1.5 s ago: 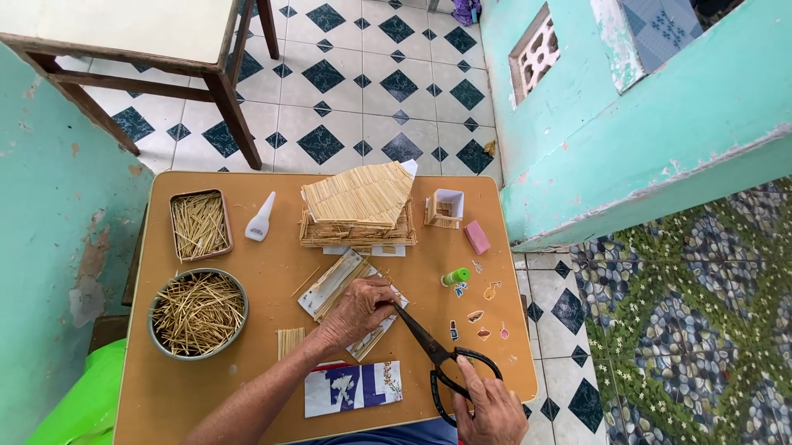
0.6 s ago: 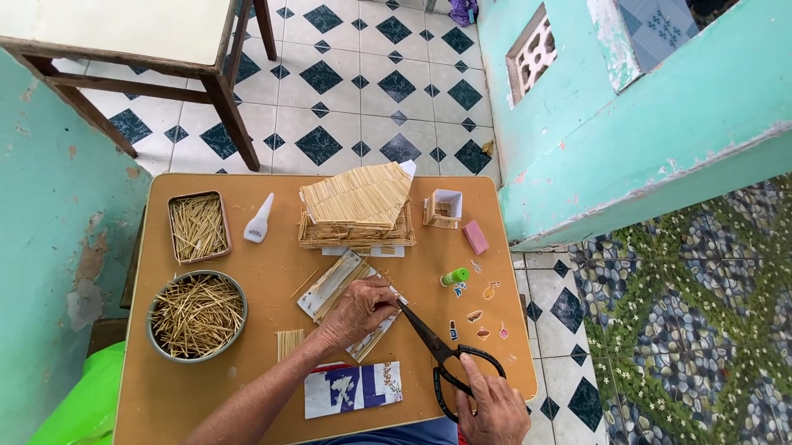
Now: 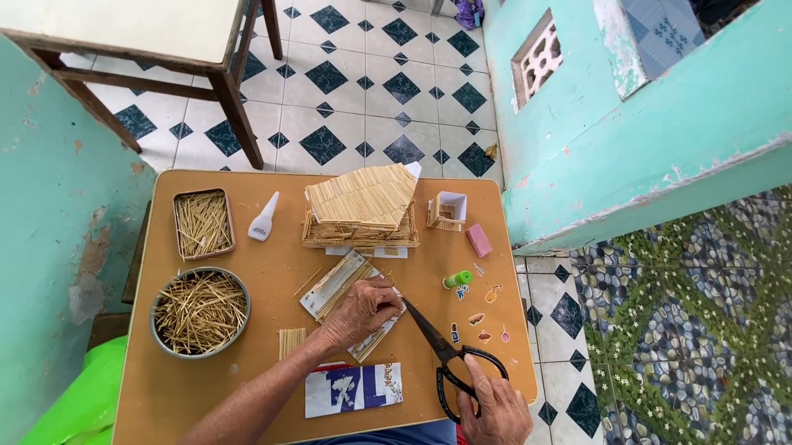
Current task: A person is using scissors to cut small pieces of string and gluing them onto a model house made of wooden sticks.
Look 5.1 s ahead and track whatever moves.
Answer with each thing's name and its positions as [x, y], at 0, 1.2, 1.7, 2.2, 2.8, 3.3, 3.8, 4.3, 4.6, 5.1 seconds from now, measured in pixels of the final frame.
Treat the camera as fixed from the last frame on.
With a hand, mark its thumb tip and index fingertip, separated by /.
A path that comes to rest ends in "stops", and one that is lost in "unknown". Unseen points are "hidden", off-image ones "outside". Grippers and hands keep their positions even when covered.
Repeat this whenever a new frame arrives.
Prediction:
large black scissors: [447, 352] [451, 355] [463, 365] [467, 361] [469, 347] stops
thin wooden stick: [397, 290] [400, 294] [412, 316] [412, 316] [412, 315] [408, 312] [409, 311] [406, 302] stops
right hand: [464, 387]/[471, 358] [463, 385]/[475, 361] [465, 398]/[484, 372] [476, 395]/[487, 364] [470, 372]/[476, 351] [412, 312]/[419, 312] [422, 317]/[421, 314] [413, 310]/[416, 312] [411, 311]/[415, 312] [411, 311]/[410, 308]

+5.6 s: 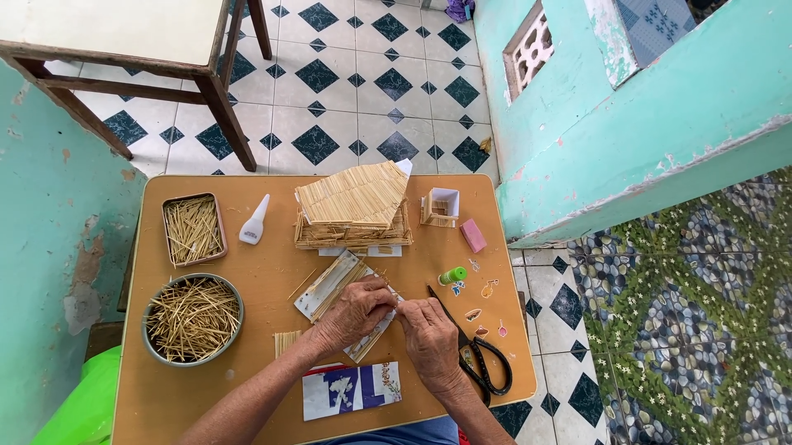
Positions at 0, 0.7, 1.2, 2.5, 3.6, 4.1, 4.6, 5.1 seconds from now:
right hand: [397, 308]/[399, 307] [400, 307]/[402, 304] [399, 313]/[401, 304] [402, 303]/[402, 292] [398, 302]/[402, 296] [403, 299]/[400, 295] [403, 301]/[401, 298] [403, 306]/[403, 301]

